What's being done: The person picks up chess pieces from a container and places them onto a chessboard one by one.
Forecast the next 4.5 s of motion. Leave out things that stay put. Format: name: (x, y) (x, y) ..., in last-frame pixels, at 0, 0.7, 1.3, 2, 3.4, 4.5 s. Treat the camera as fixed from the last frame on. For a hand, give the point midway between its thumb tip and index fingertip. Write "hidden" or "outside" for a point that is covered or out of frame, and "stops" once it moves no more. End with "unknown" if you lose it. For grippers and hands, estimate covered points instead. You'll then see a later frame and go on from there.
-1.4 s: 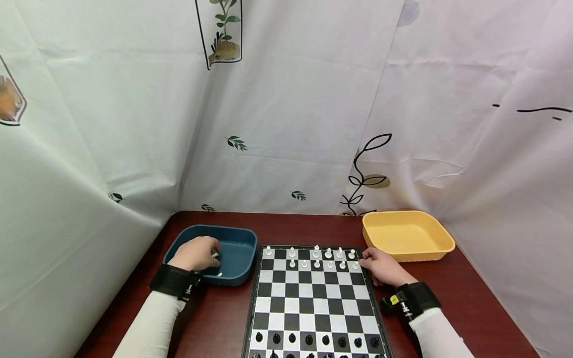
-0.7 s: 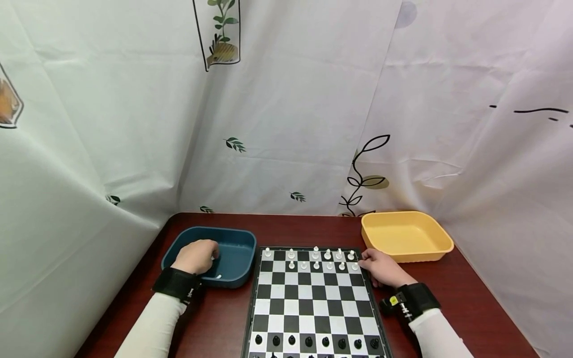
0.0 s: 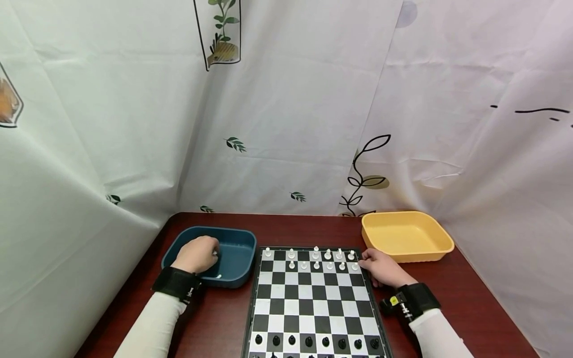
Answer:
white chess queen: (215, 253) (218, 245) (234, 241) (261, 237) (299, 244) (304, 252)
left hand: (215, 256) (218, 248) (235, 239) (263, 237) (302, 245) (308, 252)

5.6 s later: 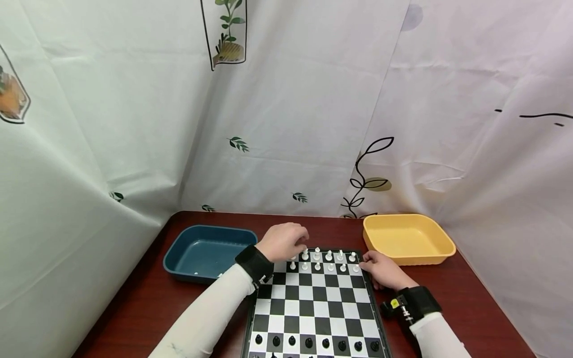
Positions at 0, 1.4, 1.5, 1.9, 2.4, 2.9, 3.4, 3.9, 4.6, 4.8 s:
left hand: (308, 246) (242, 228) (238, 228) (228, 234) (218, 248) (210, 260) (207, 272) (209, 277) stops

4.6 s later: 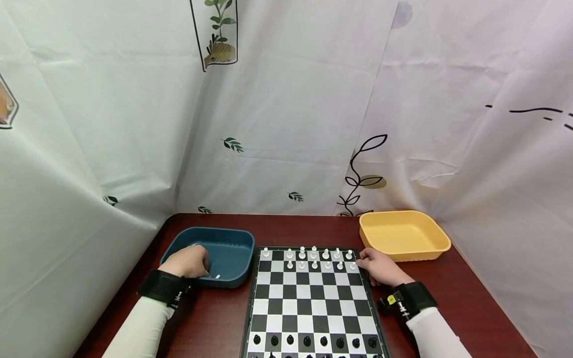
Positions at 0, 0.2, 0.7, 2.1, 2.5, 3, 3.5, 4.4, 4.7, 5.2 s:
white chess knight: hidden hidden hidden (222, 238) (229, 234) (239, 236) (254, 236) (278, 249) stops
left hand: (203, 281) (202, 279) (200, 277) (222, 240) (229, 238) (239, 239) (255, 239) (278, 249) stops

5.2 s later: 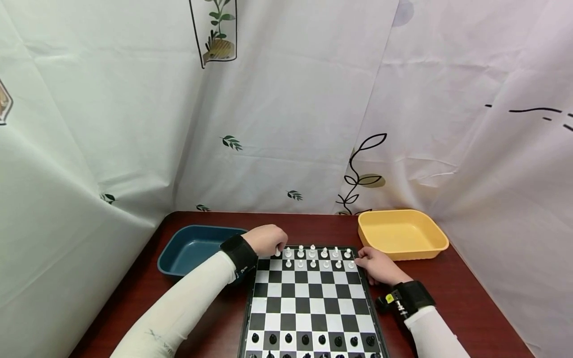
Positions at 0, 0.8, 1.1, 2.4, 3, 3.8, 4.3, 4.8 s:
blue plastic tray: (205, 255) (205, 255) (205, 255) (205, 255) (205, 255) (205, 257) (204, 264) (201, 269)
left hand: (278, 251) (278, 250) (276, 242) (220, 232) (205, 238) (201, 241) (221, 271) (222, 285)

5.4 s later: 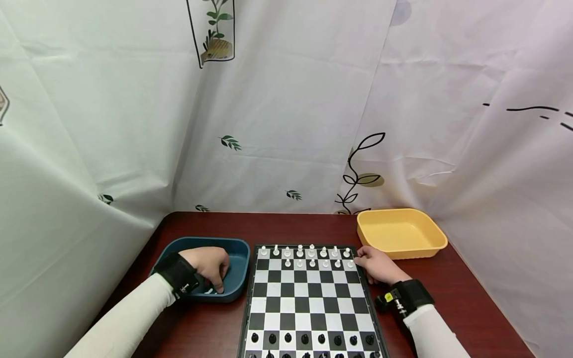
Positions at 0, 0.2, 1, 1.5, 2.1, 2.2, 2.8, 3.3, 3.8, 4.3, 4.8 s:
white chess pawn: (209, 291) (209, 291) (209, 291) (209, 294) (212, 281) (215, 277) (231, 256) (239, 243) (262, 244) (277, 252) (276, 258)
left hand: (220, 292) (221, 290) (217, 297) (203, 297) (204, 283) (205, 281) (221, 268) (239, 249) (263, 248) (277, 254) (277, 260)

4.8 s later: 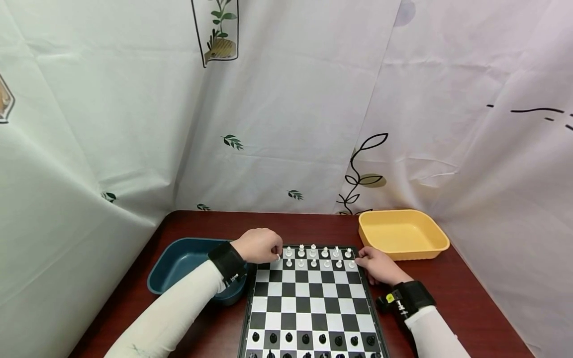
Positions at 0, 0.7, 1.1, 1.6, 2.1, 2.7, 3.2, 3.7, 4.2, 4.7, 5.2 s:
left hand: (278, 259) (277, 262) (277, 263) (277, 263) (271, 250) (232, 254) (205, 265) (191, 274) (185, 282) (205, 297) (220, 301)

